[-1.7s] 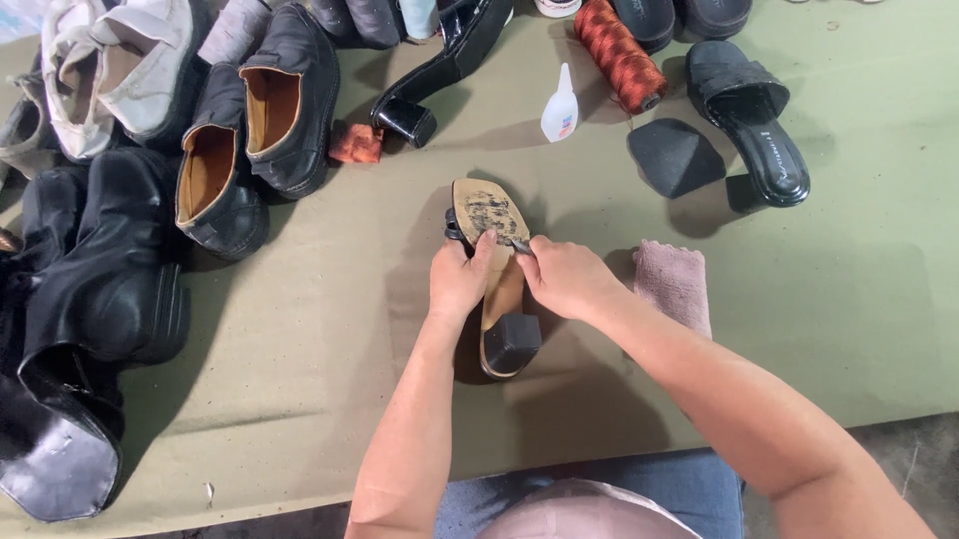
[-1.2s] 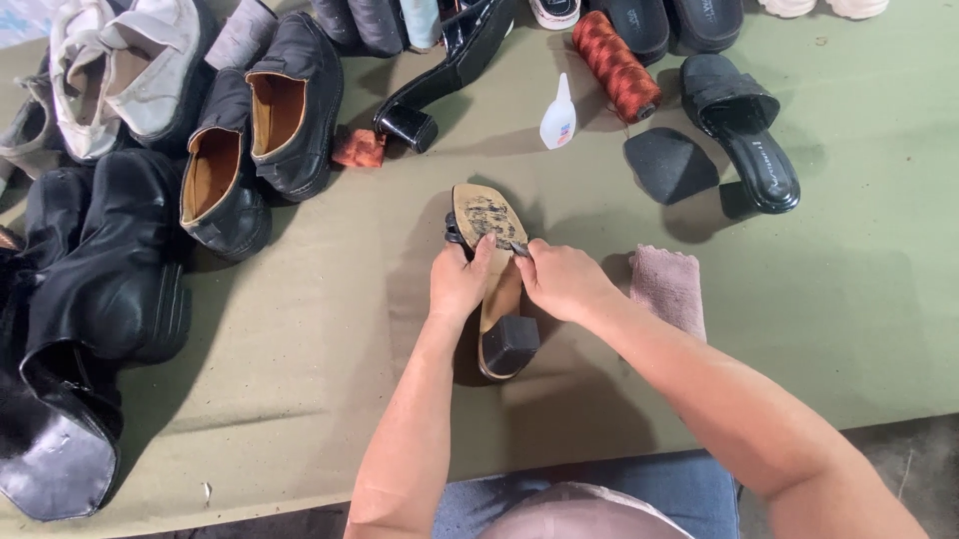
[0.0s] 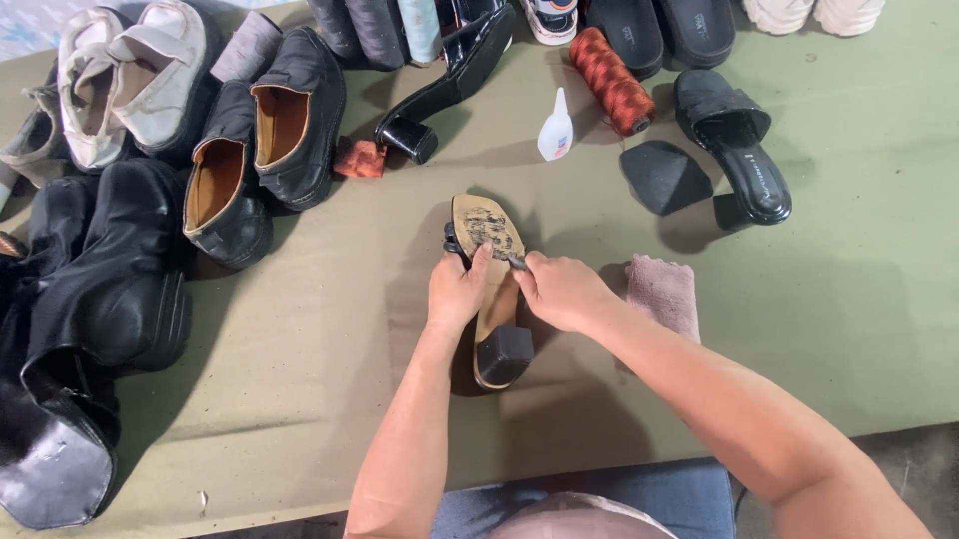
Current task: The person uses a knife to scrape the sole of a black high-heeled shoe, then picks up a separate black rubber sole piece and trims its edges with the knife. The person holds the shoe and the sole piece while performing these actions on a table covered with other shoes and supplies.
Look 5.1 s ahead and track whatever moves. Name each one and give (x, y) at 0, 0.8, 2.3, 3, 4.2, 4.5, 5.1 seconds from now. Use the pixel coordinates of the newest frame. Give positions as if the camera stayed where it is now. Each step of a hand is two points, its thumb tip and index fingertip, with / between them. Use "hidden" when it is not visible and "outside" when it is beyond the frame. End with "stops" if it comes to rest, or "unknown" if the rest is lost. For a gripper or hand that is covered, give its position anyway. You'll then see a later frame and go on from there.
left hand: (493, 243)/(477, 266) (514, 255)/(484, 271) (480, 241)/(465, 270) (474, 242)/(461, 273) (470, 242)/(458, 274) (469, 241)/(457, 273) (460, 240)/(453, 280)
right hand: (524, 273)/(537, 282) (531, 276)/(547, 285) (520, 270)/(554, 267) stops

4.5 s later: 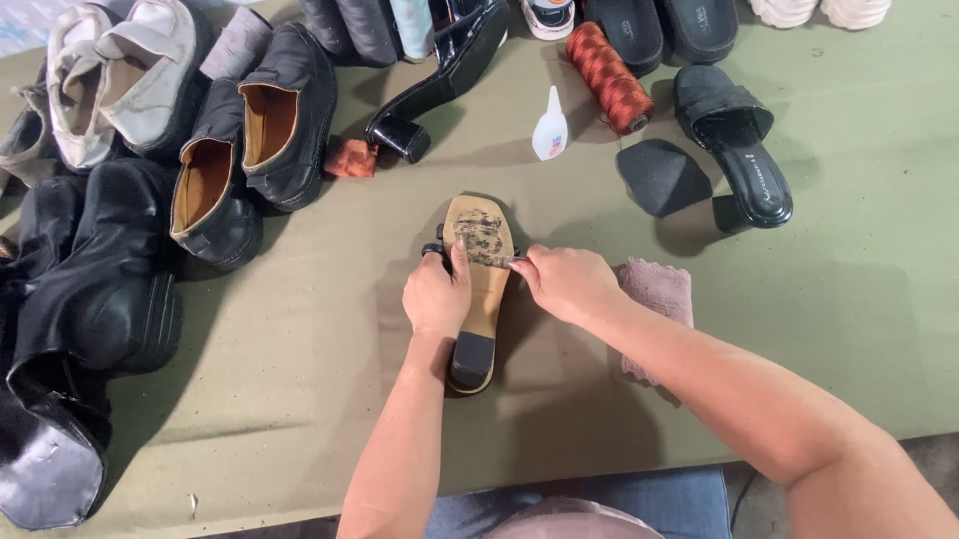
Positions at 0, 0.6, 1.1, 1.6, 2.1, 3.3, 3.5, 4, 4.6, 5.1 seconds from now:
red utility knife: (512, 262) (522, 258) (544, 242) (548, 234) (549, 232) (552, 232) (548, 239) (545, 233) stops
left hand: (460, 244)/(449, 276) (451, 244)/(445, 284) (508, 286)/(467, 232) (532, 268)/(517, 235) (524, 255)/(502, 203) (515, 241)/(496, 196) (515, 272)/(497, 229) (519, 269)/(504, 230) (514, 267)/(504, 233) (511, 264)/(503, 227)
right hand: (521, 265)/(543, 275) (519, 262)/(544, 272) (529, 244)/(554, 264) (530, 240)/(555, 259) (538, 234)/(557, 262) (541, 232)/(556, 239) (534, 240)/(556, 241) (538, 237)/(552, 254) stops

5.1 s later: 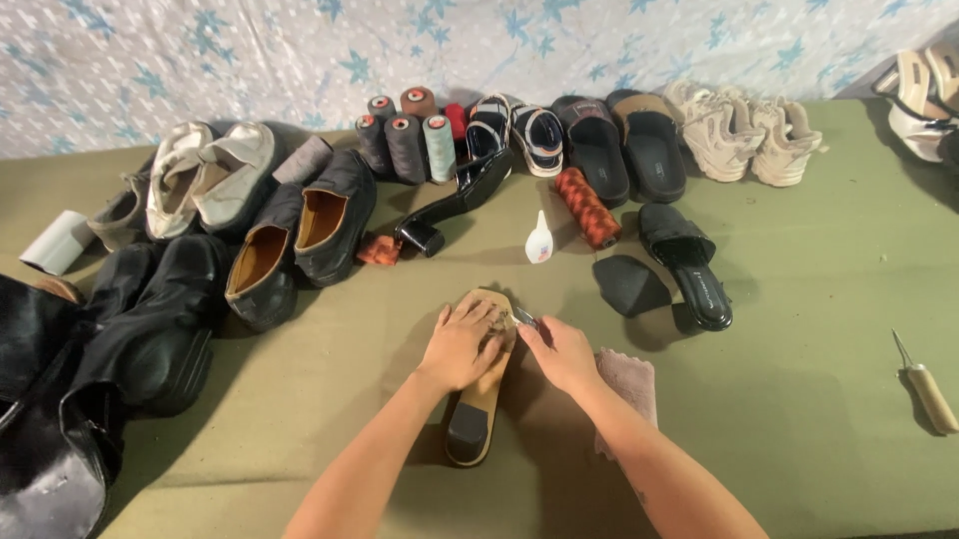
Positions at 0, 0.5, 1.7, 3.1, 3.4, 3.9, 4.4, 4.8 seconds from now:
red utility knife: (527, 317) (527, 319) (514, 336) (517, 336) (515, 336) (513, 338) (509, 356) (508, 380)
left hand: (500, 344)/(496, 313) (499, 340)/(496, 312) (489, 406)/(468, 311) (499, 403)/(466, 310) (496, 403)/(466, 310) (498, 402)/(466, 309) (497, 406)/(466, 312) (496, 404)/(478, 320)
right hand: (523, 325)/(536, 341) (524, 327)/(537, 341) (488, 382)/(530, 348) (496, 383)/(535, 349) (488, 380)/(531, 347) (486, 377)/(530, 350) (494, 383)/(526, 356) (499, 391)/(524, 374)

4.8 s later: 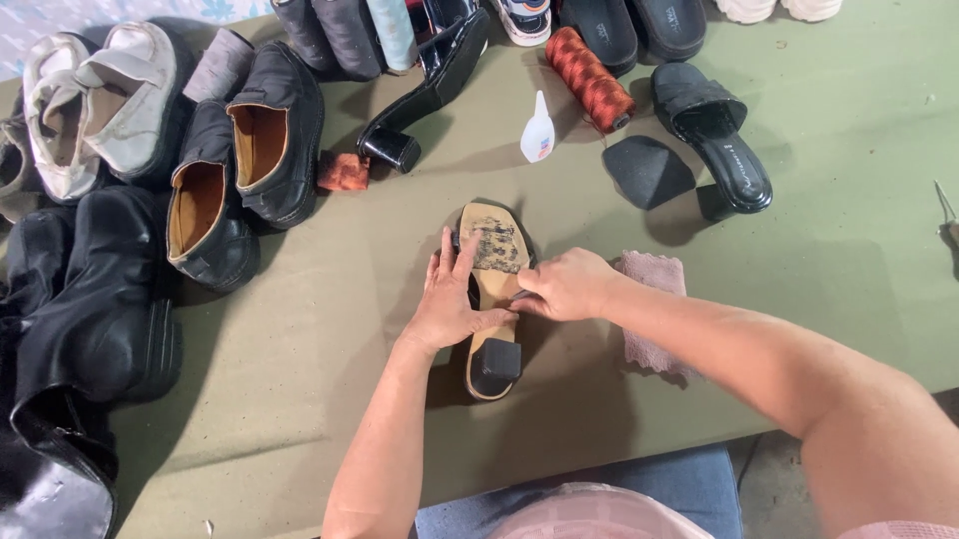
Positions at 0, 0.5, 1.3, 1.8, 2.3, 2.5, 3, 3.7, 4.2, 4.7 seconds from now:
red utility knife: (523, 293) (516, 236) (514, 236) (509, 247) (514, 252) (515, 252) (540, 270) (580, 301) stops
left hand: (519, 325)/(483, 234) (505, 296)/(509, 272) (486, 263)/(465, 251) (498, 295)/(461, 241) (492, 291)/(457, 239) (495, 289)/(458, 238) (488, 293)/(458, 250) (455, 269)/(439, 244) (463, 332)/(428, 298) (472, 430)/(432, 382)
right hand: (516, 308)/(540, 285) (511, 247)/(535, 253) (531, 242)/(533, 231) (506, 302)/(536, 251) (503, 307)/(536, 255) (506, 304)/(537, 253) (518, 309)/(537, 278) (620, 335)/(653, 289) (620, 224)/(654, 171) (675, 194)/(662, 178)

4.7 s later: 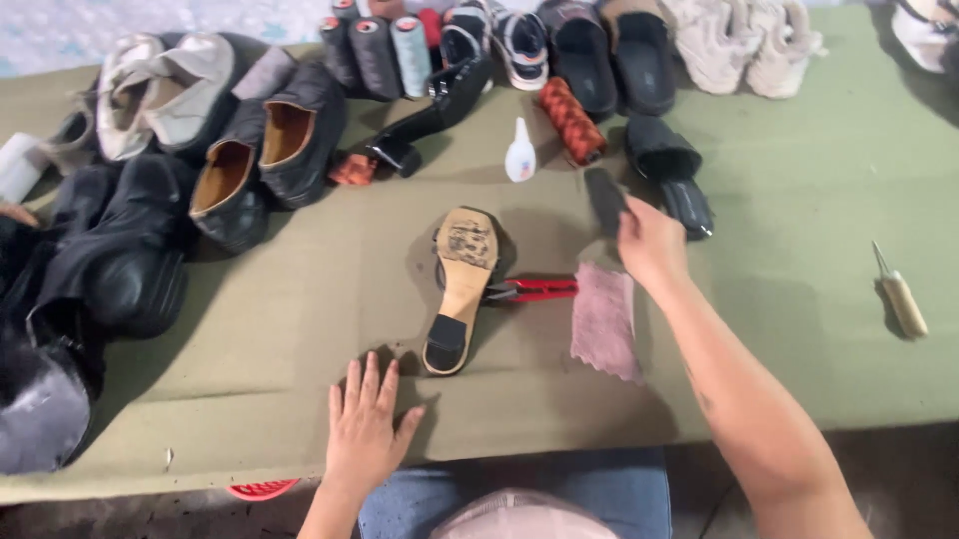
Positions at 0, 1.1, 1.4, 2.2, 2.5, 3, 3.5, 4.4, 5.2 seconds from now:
black high-heeled sandal with tan sole: (460, 289) (461, 260) (433, 231) stops
black rubber sole piece: (605, 202) (498, 289) (544, 271) (489, 242) (500, 258) (506, 263) (499, 260) (491, 269) (492, 282)
left hand: (420, 406)/(392, 359) (475, 258)/(487, 269) (552, 388)/(537, 345) (484, 250)/(446, 211) (466, 244)/(478, 273) (478, 250)/(486, 247) (473, 250)/(486, 251) (479, 251)/(481, 254) (479, 255)/(491, 256)
right hand: (625, 219)/(617, 205) (504, 266)/(511, 247) (561, 241)/(558, 251) (511, 227)/(505, 227) (528, 236)/(518, 254) (512, 235)/(526, 211) (501, 240)/(510, 213) (490, 254)/(494, 254) (488, 257)/(501, 275)

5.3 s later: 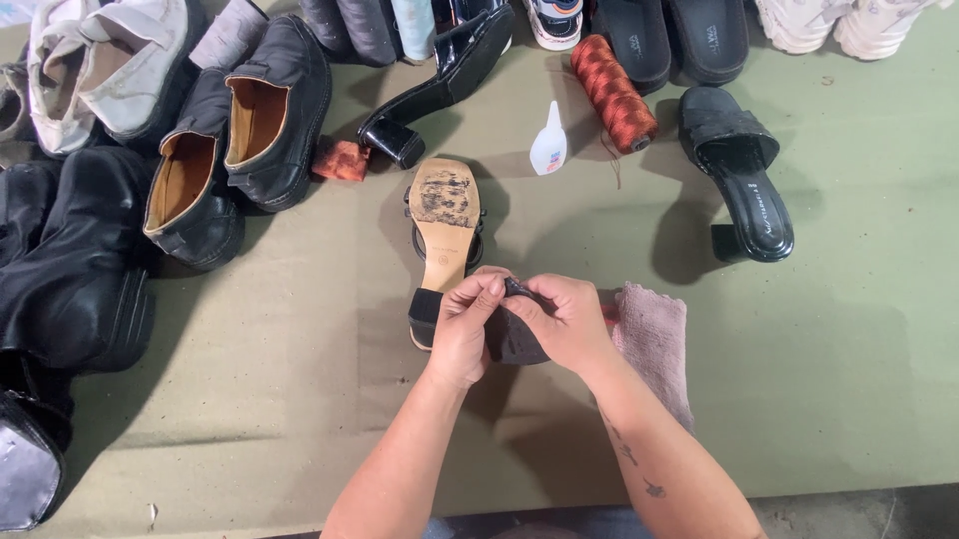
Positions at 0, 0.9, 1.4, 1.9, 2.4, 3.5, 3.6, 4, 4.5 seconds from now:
red utility knife: (610, 313) (610, 313) (610, 313) (610, 313) (610, 313) (610, 313) (610, 313) (560, 303) (555, 304)
black rubber sole piece: (515, 322) (519, 319) (524, 334) (526, 340) (527, 336) (527, 324) (528, 301) (516, 310) (498, 298)
left hand: (497, 283)/(512, 287) (492, 279)/(507, 282) (503, 282)/(509, 296) (510, 285)/(516, 297) (509, 283)/(517, 296) (500, 282)/(517, 281) (496, 280)/(514, 278) (468, 272)/(480, 259) (456, 269)/(452, 246)
right hand: (510, 296)/(520, 307) (530, 284)/(520, 277) (533, 291)/(521, 290) (539, 294)/(526, 293) (540, 293)/(527, 292) (553, 284)/(542, 279) (565, 263)/(561, 266) (535, 320)/(543, 283) (539, 322)/(554, 302)

